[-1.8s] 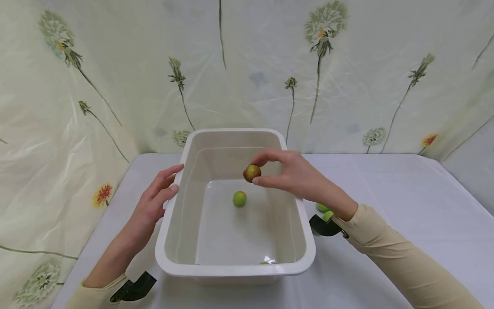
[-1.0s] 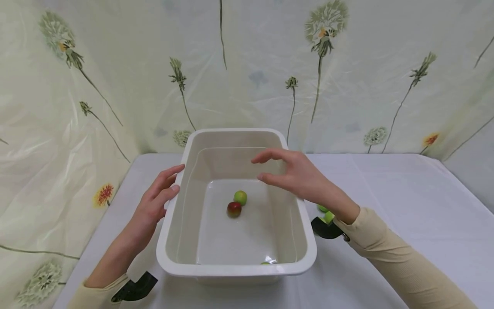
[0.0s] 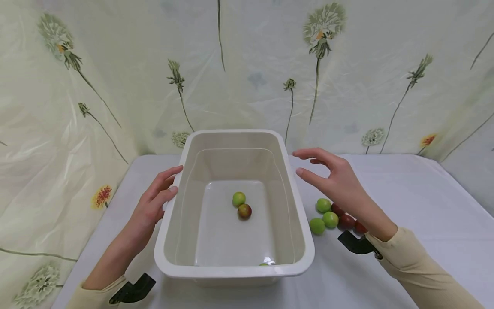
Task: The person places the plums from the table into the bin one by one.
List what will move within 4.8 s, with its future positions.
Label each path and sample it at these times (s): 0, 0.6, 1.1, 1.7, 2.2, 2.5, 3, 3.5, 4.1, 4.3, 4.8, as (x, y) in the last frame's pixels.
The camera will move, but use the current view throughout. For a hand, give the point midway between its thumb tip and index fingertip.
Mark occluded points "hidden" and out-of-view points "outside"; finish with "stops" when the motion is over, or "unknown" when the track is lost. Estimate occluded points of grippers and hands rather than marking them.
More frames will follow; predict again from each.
red plum with a yellowish patch: (360, 227) (360, 227) (360, 227) (360, 227) (360, 227) (360, 227) (360, 227) (363, 226) (361, 220) (360, 215) (351, 206)
right hand: (305, 163) (323, 170) (336, 179) (349, 190) (360, 202) (364, 209) (365, 218) (364, 222) (364, 215) (363, 211) (355, 203)

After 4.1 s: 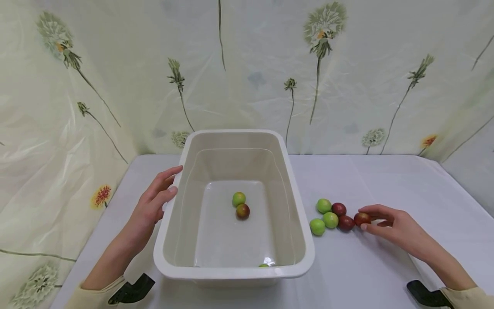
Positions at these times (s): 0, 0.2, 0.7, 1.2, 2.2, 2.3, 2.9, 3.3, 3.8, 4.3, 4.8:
red plum with a yellowish patch: (362, 221) (360, 216) (352, 207) (340, 196) (325, 184) (325, 182) (323, 171) (318, 162) (299, 153) (275, 152) (251, 168)
right hand: (364, 216) (364, 212) (355, 203) (345, 195) (331, 184) (331, 182) (330, 170) (325, 162) (308, 155) (286, 154) (262, 170)

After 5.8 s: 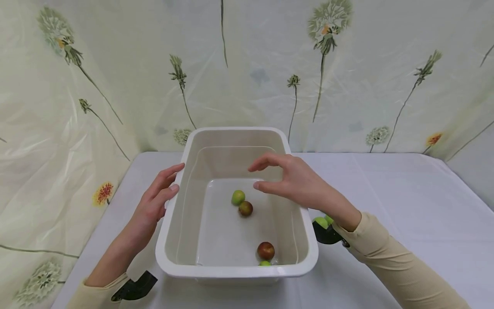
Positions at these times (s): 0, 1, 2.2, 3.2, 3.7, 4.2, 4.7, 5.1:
dark red plum: (349, 222) (349, 222) (349, 222) (349, 222) (349, 222) (351, 220) (351, 215) (347, 212)
right hand: (262, 178) (298, 164) (343, 188) (356, 207) (356, 215) (355, 216) (355, 211) (352, 207)

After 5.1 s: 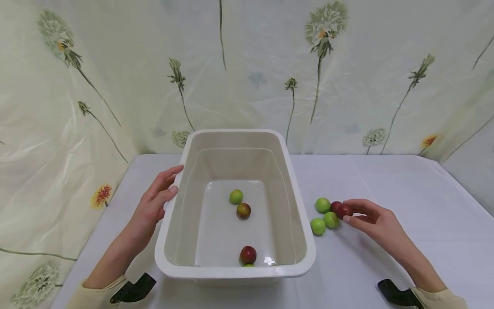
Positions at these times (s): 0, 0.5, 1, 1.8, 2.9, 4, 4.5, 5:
dark red plum: (344, 212) (338, 204) (335, 192) (328, 175) (309, 155) (258, 167) (253, 186) (264, 256)
right hand: (349, 208) (343, 201) (342, 190) (335, 173) (319, 157) (268, 168) (262, 187) (263, 181)

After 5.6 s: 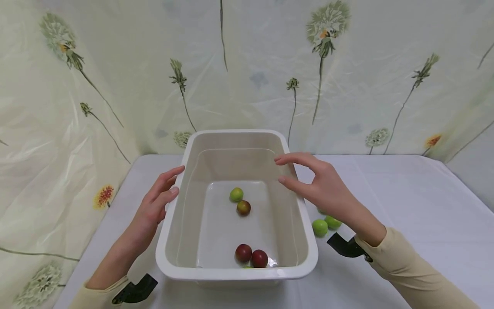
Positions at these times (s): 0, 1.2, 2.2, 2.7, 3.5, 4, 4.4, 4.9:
dark red plum: (340, 209) (340, 209) (340, 209) (340, 208) (339, 202) (336, 198) (334, 196) (323, 185)
right hand: (287, 171) (334, 190) (346, 199) (343, 204) (343, 199) (340, 195) (337, 194) (328, 183)

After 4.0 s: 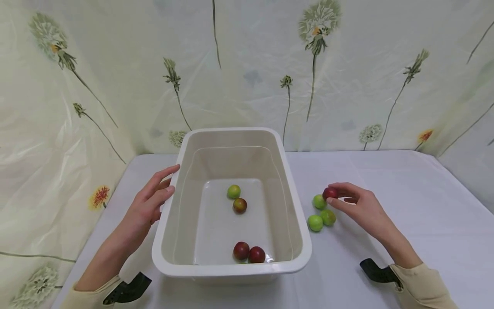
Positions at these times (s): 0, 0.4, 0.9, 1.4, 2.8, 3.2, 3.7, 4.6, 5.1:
dark red plum: (330, 194) (327, 192) (318, 181) (311, 167) (265, 154) (250, 165) (247, 183) (244, 218) (244, 218)
right hand: (334, 191) (331, 190) (322, 179) (316, 165) (275, 154) (259, 166) (255, 182) (264, 169) (285, 159)

